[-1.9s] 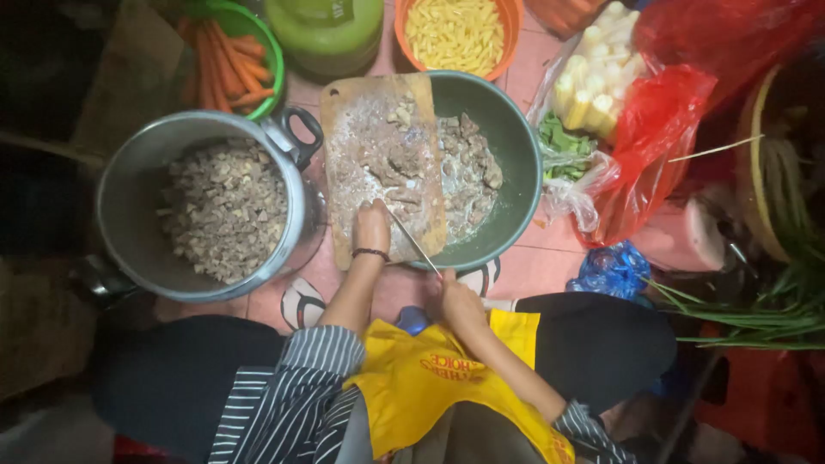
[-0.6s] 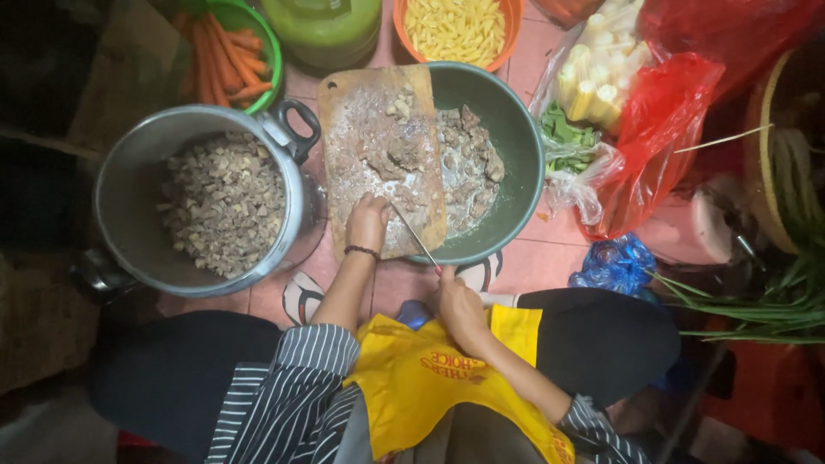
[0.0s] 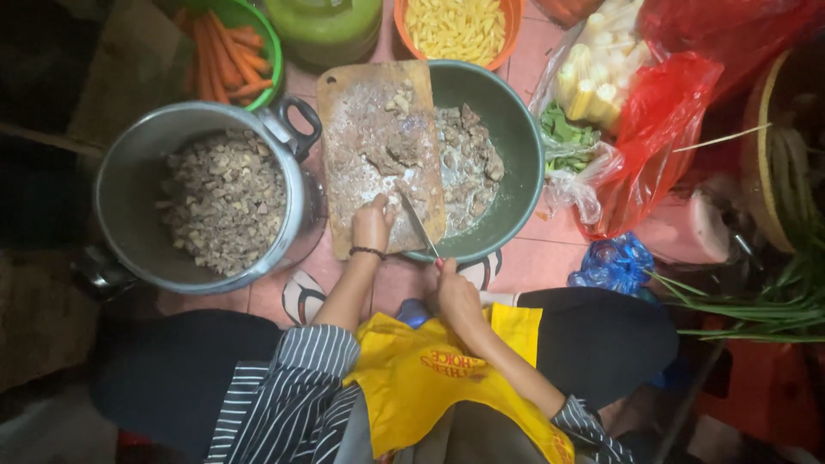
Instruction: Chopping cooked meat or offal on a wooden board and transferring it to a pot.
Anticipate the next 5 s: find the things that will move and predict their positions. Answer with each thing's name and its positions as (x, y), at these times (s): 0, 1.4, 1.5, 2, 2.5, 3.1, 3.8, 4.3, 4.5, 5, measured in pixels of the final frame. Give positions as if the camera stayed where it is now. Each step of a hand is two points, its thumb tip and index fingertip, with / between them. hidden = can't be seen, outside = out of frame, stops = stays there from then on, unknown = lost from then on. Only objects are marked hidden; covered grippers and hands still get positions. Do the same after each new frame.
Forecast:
red-handled knife: (420, 229) (408, 242) (407, 241) (406, 242) (413, 226) (400, 227) (417, 236) (408, 221) (451, 212) (485, 206)
strip of cooked meat: (392, 200) (387, 213) (386, 213) (383, 212) (388, 215) (383, 209) (393, 203) (388, 211) (404, 200) (423, 173)
left hand: (390, 211)/(384, 201) (387, 223)/(384, 214) (383, 219)/(383, 213) (380, 217)/(381, 214) (385, 221)/(382, 219) (376, 210)/(376, 204) (391, 210)/(385, 201) (375, 205)/(368, 197) (407, 198)/(383, 180) (423, 186)/(424, 178)
right hand: (441, 275)/(449, 270) (435, 284)/(438, 272) (430, 282)/(443, 269) (432, 280)/(432, 276) (433, 270)/(442, 266) (418, 259)/(425, 255) (438, 273)/(445, 269) (424, 254)/(433, 250) (469, 252)/(476, 248) (499, 249)/(506, 251)

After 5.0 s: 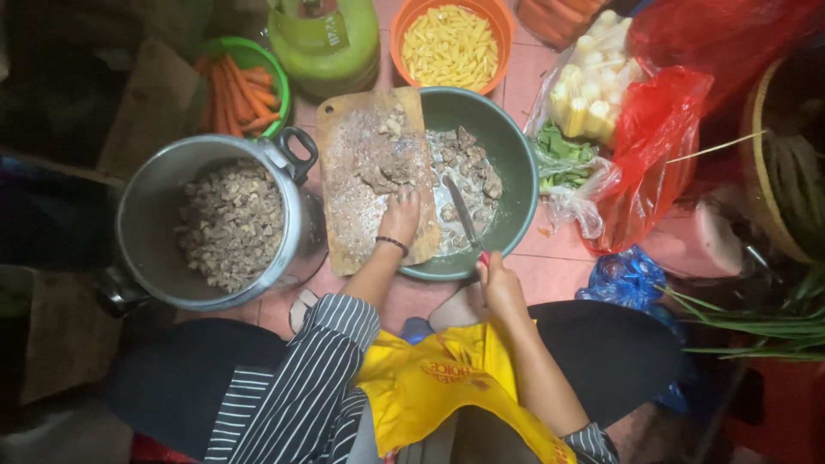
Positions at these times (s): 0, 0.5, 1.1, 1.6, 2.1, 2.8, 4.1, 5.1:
red-handled knife: (465, 222) (464, 224) (416, 257) (417, 240) (396, 249) (380, 221) (411, 246) (386, 222)
chunk of cooked meat: (376, 179) (376, 179) (379, 180) (372, 213) (376, 221) stops
left hand: (408, 206)/(409, 199) (295, 171)/(293, 167) (365, 179)/(371, 173) (370, 222)/(362, 206) (376, 228)/(367, 213) (373, 218)/(373, 215) (385, 225)/(383, 219) (376, 229)/(373, 214)
right hand: (481, 263)/(489, 265) (479, 265)/(489, 265) (442, 284)/(452, 277) (440, 278)/(448, 275) (422, 288)/(425, 287) (401, 252)/(401, 252) (435, 279)/(440, 276) (411, 258)/(413, 252)

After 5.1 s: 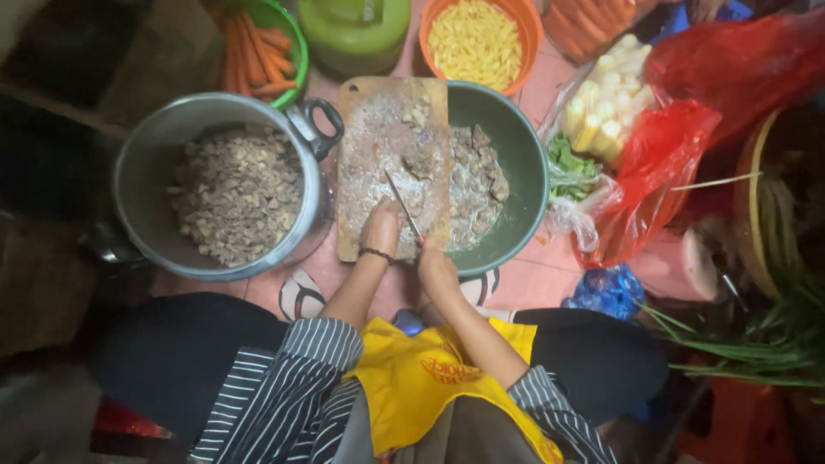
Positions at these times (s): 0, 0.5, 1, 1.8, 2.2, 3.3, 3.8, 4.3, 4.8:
red-handled knife: (407, 213) (414, 237) (406, 229) (403, 223) (412, 241) (516, 228) (512, 223) (470, 237) (441, 241)
chunk of cooked meat: (398, 209) (391, 211) (393, 212) (393, 212) (393, 212) (416, 187) (360, 160) hidden hidden
thick chunk of cooked meat: (418, 164) (418, 164) (418, 164) (418, 164) (418, 164) (418, 164) (418, 164) (418, 164) (404, 186)
left hand: (398, 218)/(397, 203) (391, 221)/(390, 212) (393, 214)/(390, 212) (388, 217)/(387, 213) (378, 220)/(379, 211) (423, 208)/(425, 191) (368, 162)/(369, 166) (360, 147)/(362, 152) (399, 196)/(399, 167)
right hand: (427, 252)/(429, 247) (438, 273)/(444, 269) (432, 268)/(431, 261) (425, 260)/(427, 257) (433, 275)/(442, 274) (515, 271)/(523, 271) (515, 271)/(522, 269) (491, 278)/(492, 273) (465, 283)/(473, 279)

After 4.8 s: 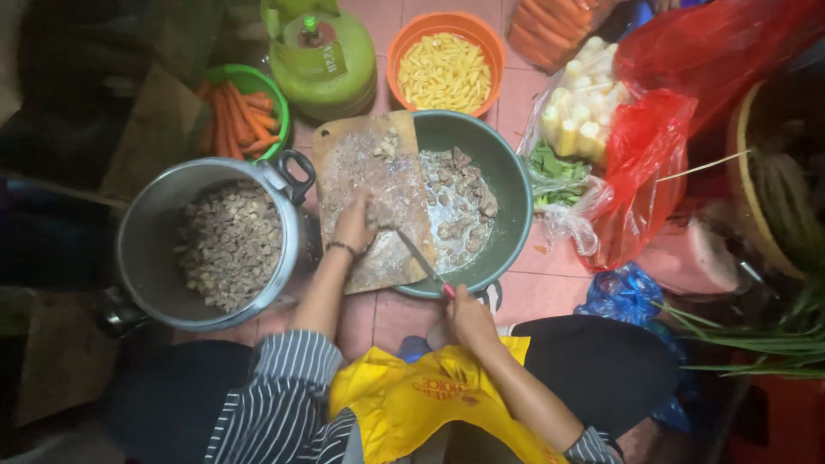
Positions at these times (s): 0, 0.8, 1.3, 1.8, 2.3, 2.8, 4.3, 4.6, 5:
red-handled knife: (423, 262) (382, 245) (377, 241) (391, 252) (393, 260) (391, 264) (397, 263) (378, 240) (401, 256)
thick chunk of cooked meat: (379, 214) (376, 236) (370, 235) (378, 231) (362, 242) (354, 246) (368, 239) (371, 241) (369, 248)
left hand: (375, 225)/(371, 197) (375, 247)/(368, 236) (376, 247)/(368, 236) (390, 256)/(382, 251) (362, 249)/(357, 239) (353, 249)/(350, 239) (376, 250)/(365, 240) (378, 252)/(367, 239) (375, 249)/(364, 249)
right hand: (452, 301)/(460, 295) (410, 280)/(408, 274) (403, 272)/(404, 269) (414, 286)/(421, 282) (419, 292)/(427, 290) (414, 301)/(424, 298) (422, 297)/(428, 293) (404, 271)/(408, 268) (424, 289)/(433, 285)

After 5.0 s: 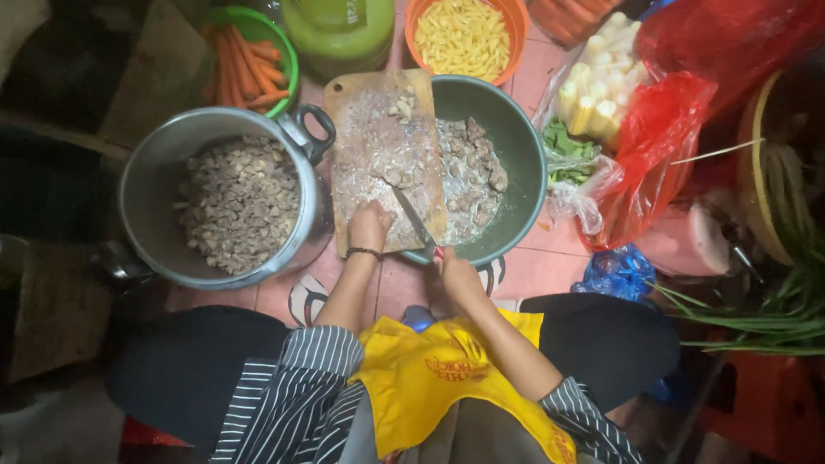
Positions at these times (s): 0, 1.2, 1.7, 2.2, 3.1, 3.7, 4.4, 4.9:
red-handled knife: (418, 226) (404, 236) (409, 213) (413, 231) (405, 220) (415, 241) (428, 216) (467, 217)
thick chunk of cooked meat: (385, 214) (381, 211) (375, 218) (388, 210) (391, 214) (391, 217) (399, 210) (402, 182)
left hand: (392, 216)/(381, 215) (383, 215)/(379, 212) (377, 226)/(378, 217) (394, 223)/(386, 209) (394, 224)/(392, 212) (393, 227)/(387, 217) (396, 218)/(390, 201) (407, 200)/(408, 191)
right hand: (438, 260)/(446, 258) (428, 268)/(432, 267) (429, 250)/(437, 246) (436, 273)/(447, 269) (424, 253)/(429, 251) (442, 276)/(448, 273) (446, 251)/(449, 250) (480, 256)/(488, 254)

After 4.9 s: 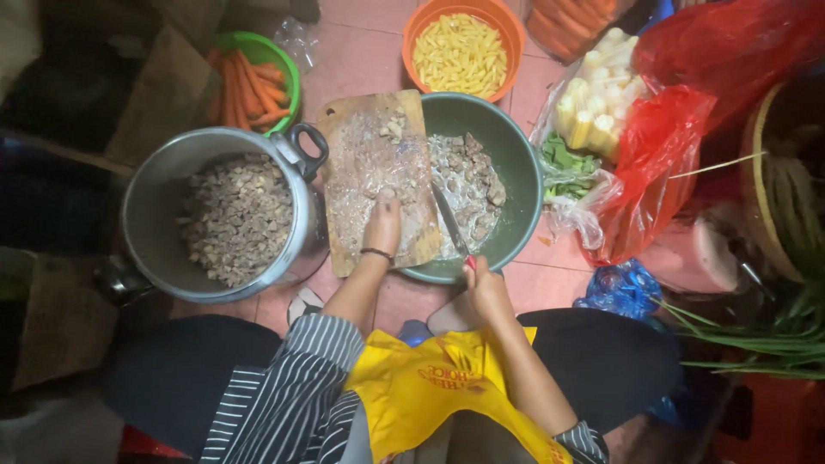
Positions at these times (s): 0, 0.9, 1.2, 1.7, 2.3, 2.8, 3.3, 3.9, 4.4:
red-handled knife: (452, 228) (443, 232) (423, 238) (405, 246) (395, 248) (389, 239) (382, 222) (424, 230) (418, 243)
thick chunk of cooked meat: (388, 195) (392, 202) (390, 222) (379, 225) (376, 232) (374, 231) (375, 229) (382, 225) (384, 218)
left hand: (393, 213)/(394, 204) (389, 208)/(393, 203) (395, 229)/(390, 216) (379, 226)/(373, 216) (380, 235)/(372, 222) (378, 235)/(370, 224) (377, 233)/(373, 220) (391, 232)/(375, 214) (385, 230)/(377, 206)
right hand: (466, 267)/(475, 264) (470, 274)/(475, 267) (448, 279)/(454, 269) (434, 297)/(438, 289) (421, 292)/(424, 289) (410, 280)/(415, 276) (404, 257)/(407, 255) (441, 278)/(451, 272) (446, 290)/(449, 286)

